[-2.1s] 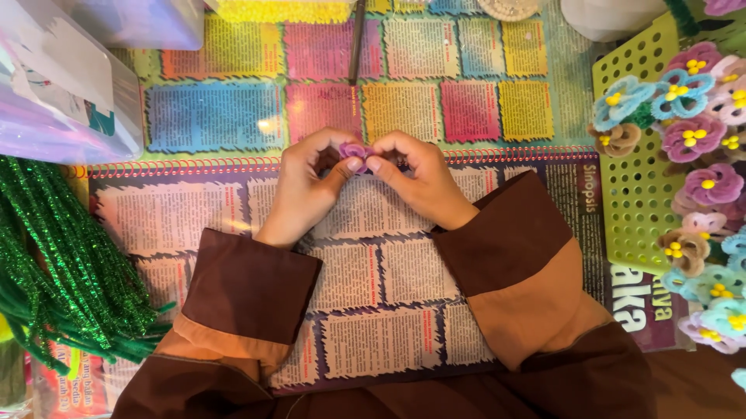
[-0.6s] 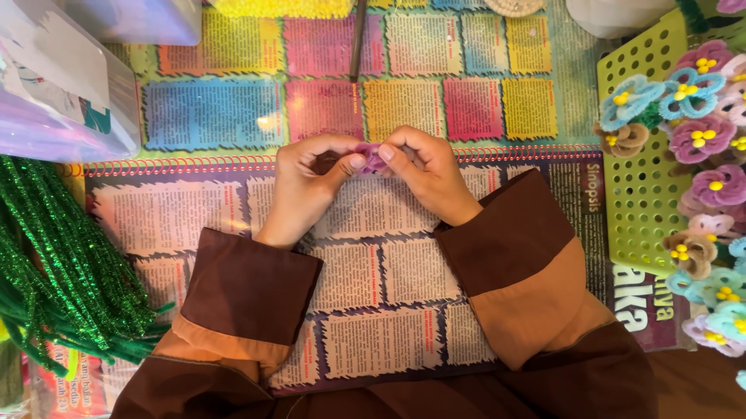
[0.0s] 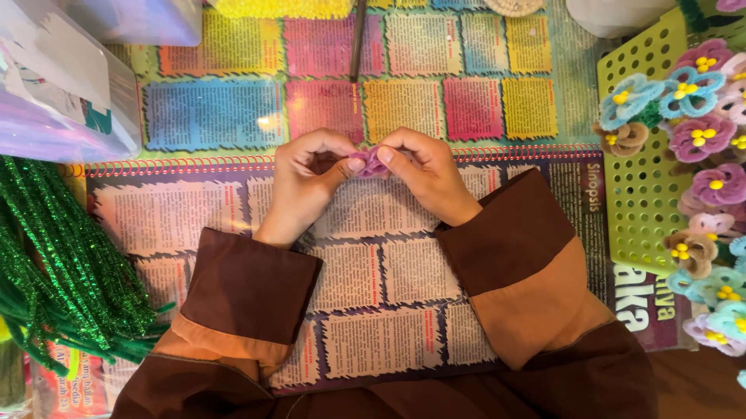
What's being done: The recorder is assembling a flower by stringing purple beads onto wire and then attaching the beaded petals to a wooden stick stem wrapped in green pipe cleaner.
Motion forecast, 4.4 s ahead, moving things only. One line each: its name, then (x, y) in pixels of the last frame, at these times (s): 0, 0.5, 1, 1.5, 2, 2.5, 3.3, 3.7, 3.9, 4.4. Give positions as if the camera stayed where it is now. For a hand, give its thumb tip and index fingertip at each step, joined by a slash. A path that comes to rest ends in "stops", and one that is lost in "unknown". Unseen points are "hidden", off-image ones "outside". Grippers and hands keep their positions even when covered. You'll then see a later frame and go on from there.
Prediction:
purple pipe cleaner flower: (369, 163) (371, 147) (370, 150) (366, 170) (367, 162) (368, 148) (366, 146) (369, 147) (370, 149) (376, 150)
left hand: (361, 162)/(356, 152) (364, 160)/(362, 140) (367, 162)/(364, 140) (363, 175)/(362, 163) (366, 174)/(364, 150) (368, 159)/(362, 142) (356, 153)/(361, 141) (356, 154)/(362, 146) (356, 154)/(364, 148) (364, 160)/(375, 156)
right hand: (383, 152)/(378, 159) (390, 146)/(388, 133) (384, 155)/(386, 145) (377, 167)/(372, 153) (375, 165)/(372, 152) (380, 157)/(381, 149) (396, 151)/(385, 149) (382, 155)/(390, 145) (383, 155)/(387, 144) (390, 160)/(381, 148)

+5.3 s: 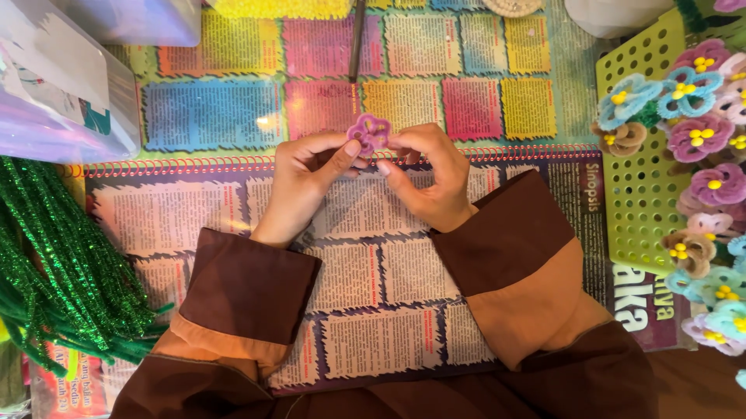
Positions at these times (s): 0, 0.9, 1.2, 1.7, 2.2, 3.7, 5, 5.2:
purple pipe cleaner flower: (368, 134) (380, 139) (374, 157) (371, 155) (375, 158) (380, 144) (366, 141) (363, 139)
left hand: (353, 149)/(363, 140) (370, 163)/(366, 143) (364, 163)/(364, 136) (359, 160)/(357, 149) (361, 163)/(368, 148) (368, 159)/(367, 129) (369, 160)/(365, 120) (364, 154)/(360, 121)
right hand: (383, 163)/(395, 140) (388, 150)/(391, 141) (383, 162)/(377, 154) (375, 160)/(376, 144) (379, 163)/(377, 150) (397, 132)/(394, 126) (386, 142)/(378, 121) (382, 149)/(374, 122)

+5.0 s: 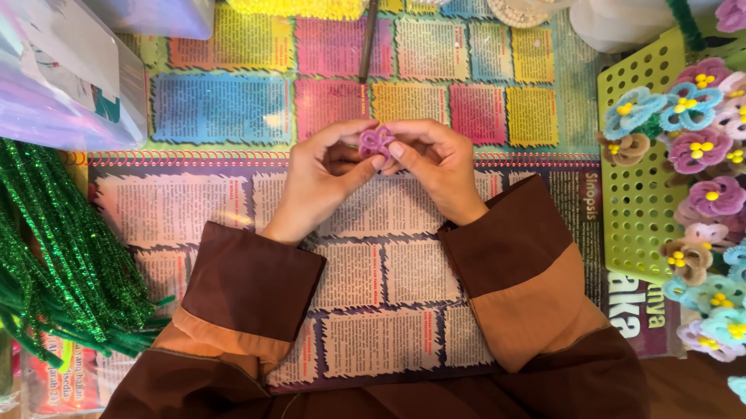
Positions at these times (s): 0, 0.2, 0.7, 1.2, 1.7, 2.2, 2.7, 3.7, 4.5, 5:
purple pipe cleaner flower: (375, 143) (373, 141) (374, 143) (382, 150) (381, 158) (393, 170) (392, 181) (399, 169) (433, 139) (422, 130)
thin wooden stick: hidden hidden hidden hidden hidden hidden hidden hidden (347, 206) (390, 237)
left hand: (378, 163)/(375, 123) (373, 156)/(370, 124) (374, 159)/(371, 129) (372, 148)/(375, 129) (372, 155)/(376, 142) (382, 169)/(382, 149) outside outside (387, 121)/(392, 120) (410, 155)/(413, 144)
right hand: (396, 145)/(388, 125) (391, 152)/(384, 125) (401, 142)/(395, 115) (398, 146)/(392, 131) (396, 157)/(385, 144) (399, 168)/(392, 157) (405, 180)/(398, 172) (412, 166)/(404, 158) (447, 130)/(434, 119) (440, 124)/(434, 112)

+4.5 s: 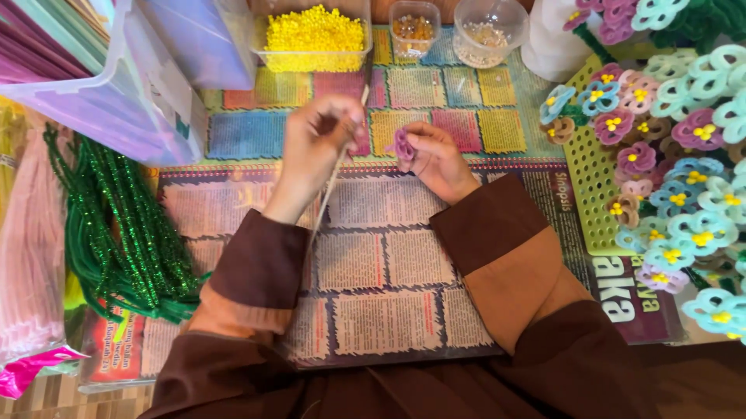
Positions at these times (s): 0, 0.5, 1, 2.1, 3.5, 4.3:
purple pipe cleaner flower: (403, 145) (394, 140) (389, 130) (384, 132) (369, 127) (346, 116)
thin wooden stick: (335, 177) (375, 221) (387, 222) (368, 214) (373, 208) (365, 204)
left hand: (357, 113)/(361, 113) (384, 153)/(387, 147) (378, 149)/(381, 141) (375, 153)/(377, 141) (367, 148)/(371, 141) (350, 137)/(354, 131)
right hand: (412, 137)/(402, 131) (406, 133)/(402, 127) (398, 132)/(395, 133) (392, 135)/(389, 134) (386, 142)/(387, 131) (376, 157)/(369, 156)

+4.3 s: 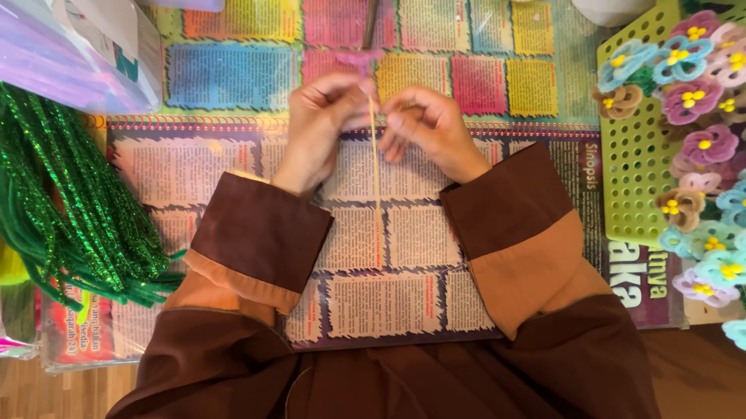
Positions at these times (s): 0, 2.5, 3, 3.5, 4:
purple pipe cleaner flower: (359, 59) (411, 79) (408, 86) (406, 94) (402, 100)
thin wooden stick: hidden hidden (399, 215) (393, 197) (392, 201)
right hand: (394, 117)/(385, 114) (426, 85)/(421, 86) (427, 90)/(422, 81) (417, 102)/(420, 94) (415, 108)/(414, 98)

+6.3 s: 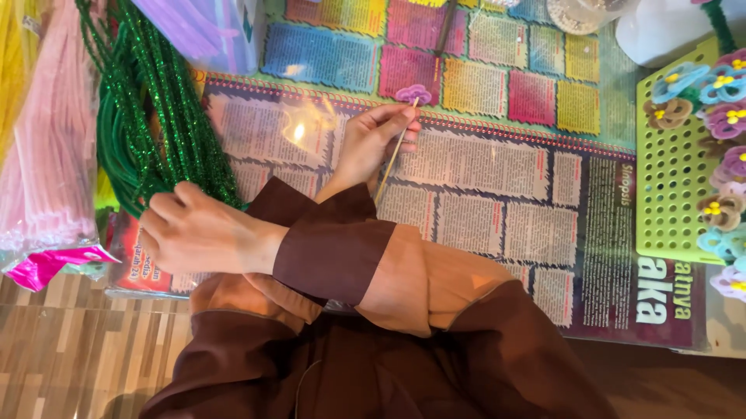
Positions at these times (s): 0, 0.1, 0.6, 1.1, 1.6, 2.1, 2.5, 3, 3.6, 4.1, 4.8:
purple pipe cleaner flower: (413, 94) (414, 94) (416, 98) (410, 102) (407, 102) (403, 100) (401, 99) (399, 101) (379, 91) (373, 92) (392, 103)
thin wooden stick: (392, 161) (393, 161) (398, 153) (388, 171) (378, 192) (377, 179) (377, 181) (379, 192) (374, 192) (372, 190) (386, 183)
green pipe cleaner: hidden hidden (169, 87) (234, 12) (639, 100) (540, 163) (483, 160) (452, 181) (420, 165) (420, 179) (418, 180)
green pipe cleaner: hidden hidden hidden hidden (276, 232) (424, 245) (407, 253) (408, 258) (430, 157) (455, 202) (255, 177)
left hand: (409, 112)/(417, 111) (408, 113)/(416, 111) (408, 115)/(417, 113) (403, 120)/(408, 118) (403, 122)/(410, 119) (398, 120)/(403, 118) (393, 118)/(400, 115) (395, 121)/(403, 116) (378, 111)/(386, 107) (374, 111)/(380, 108) (390, 120)/(396, 117)
right hand: (165, 236)/(175, 235) (167, 241)/(173, 238) (225, 97)/(222, 104) (316, 37)/(313, 61) outside (666, 54)/(668, 50) (437, 73)/(449, 68) (423, 114)/(429, 103) (412, 254)/(423, 231) (467, 233)/(463, 219) (292, 221)/(279, 206)

